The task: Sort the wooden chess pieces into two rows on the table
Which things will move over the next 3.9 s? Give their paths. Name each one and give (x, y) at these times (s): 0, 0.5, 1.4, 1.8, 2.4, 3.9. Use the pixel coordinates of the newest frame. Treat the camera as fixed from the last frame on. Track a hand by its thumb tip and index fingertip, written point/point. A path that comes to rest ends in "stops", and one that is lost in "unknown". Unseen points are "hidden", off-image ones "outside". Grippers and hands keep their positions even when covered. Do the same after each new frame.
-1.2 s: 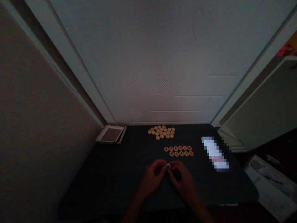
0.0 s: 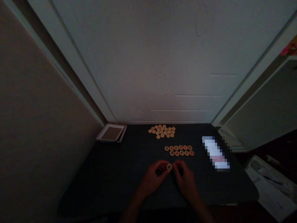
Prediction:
round wooden chess piece: (169, 167) (168, 165) (169, 168) (169, 168) (169, 168) (165, 154)
left hand: (170, 170)/(170, 165) (169, 169)/(169, 164) (170, 171)/(171, 165) (170, 172)/(171, 166) (170, 172)/(172, 166) (166, 158)/(166, 154)
right hand: (174, 166)/(172, 167) (176, 165)/(173, 164) (171, 167)/(173, 170) (172, 167)/(175, 171) (172, 168)/(176, 173) (177, 163)/(177, 164)

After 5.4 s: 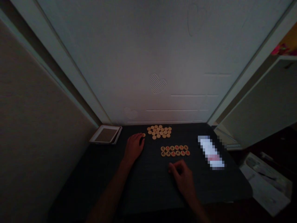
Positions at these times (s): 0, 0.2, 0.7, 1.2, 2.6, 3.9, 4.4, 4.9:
round wooden chess piece: (143, 135) (144, 138) (164, 163) (163, 167) (163, 170) (162, 167) (155, 157) (157, 149)
left hand: (144, 140)/(145, 136) (145, 141)/(145, 138) (164, 165)/(165, 161) (163, 167)/(164, 166) (162, 168)/(162, 168) (162, 167)/(163, 167) (157, 156)/(157, 156) (157, 149)/(157, 150)
right hand: (171, 165)/(172, 169) (170, 165)/(172, 171) (168, 170)/(167, 163) (165, 172)/(164, 169) (165, 175)/(163, 170) (165, 175)/(163, 171) (171, 166)/(170, 166) (173, 164)/(171, 167)

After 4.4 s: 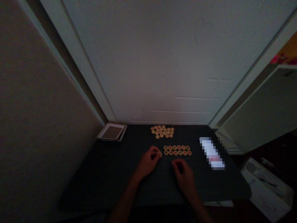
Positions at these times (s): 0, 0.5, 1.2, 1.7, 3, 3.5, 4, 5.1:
round wooden chess piece: (160, 154) (160, 147) stops
round wooden chess piece: (157, 136) (157, 136) (157, 136) (157, 136) (163, 159) (168, 164) stops
left hand: (161, 153)/(160, 153) (161, 147)/(161, 148) (160, 151)/(161, 147) (158, 146)/(160, 141) (163, 162)/(165, 158) (170, 166)/(168, 163) (170, 167)/(169, 165) (167, 163)/(170, 160)
right hand: (174, 164)/(173, 164) (176, 162)/(173, 165) (175, 163)/(173, 170) (176, 162)/(173, 169) (174, 165)/(172, 162) (171, 169)/(169, 166) (170, 170)/(169, 167) (170, 168)/(169, 164)

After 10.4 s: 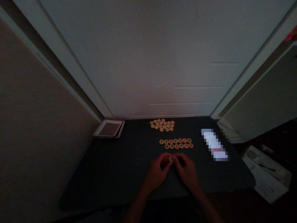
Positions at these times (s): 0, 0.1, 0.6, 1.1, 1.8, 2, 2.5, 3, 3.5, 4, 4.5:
round wooden chess piece: (170, 159) (171, 159) (171, 159) (160, 148) stops
left hand: (173, 161)/(173, 157) (173, 161)/(173, 158) (172, 162)/(172, 157) (160, 152)/(161, 149) (160, 151)/(161, 150) (160, 151)/(160, 150) (159, 151)/(161, 150) (159, 151)/(162, 148) (158, 141)/(159, 138) (153, 129)/(154, 125) (152, 130)/(155, 128)
right hand: (174, 158)/(172, 158) (174, 158)/(172, 158) (175, 157)/(173, 158) (175, 157)/(175, 158) (187, 152)/(187, 159) (197, 148)/(200, 156) (196, 151)/(199, 157) (196, 151)/(199, 157) (196, 150)/(201, 161) (180, 125)/(173, 120) (177, 125)/(175, 126)

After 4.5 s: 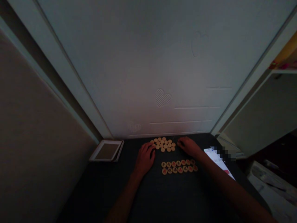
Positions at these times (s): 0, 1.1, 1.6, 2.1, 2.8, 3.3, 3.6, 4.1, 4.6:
round wooden chess piece: (179, 143) (175, 169) (170, 185) (174, 186) (172, 185) (171, 184) (171, 183) (171, 185) (171, 187)
left hand: (154, 151)/(157, 148) (165, 170)/(167, 166) (169, 190)/(170, 185) (172, 188)/(172, 186) (170, 187)/(171, 186) (171, 187)/(171, 185) (171, 186)/(171, 185) stops
right hand: (179, 144)/(178, 144) (177, 173)/(174, 166) (173, 189)/(169, 182) (173, 189)/(170, 185) (175, 188)/(170, 179) (174, 188)/(170, 184) (174, 191)/(168, 183) (174, 194)/(169, 186) (173, 192)/(171, 183)

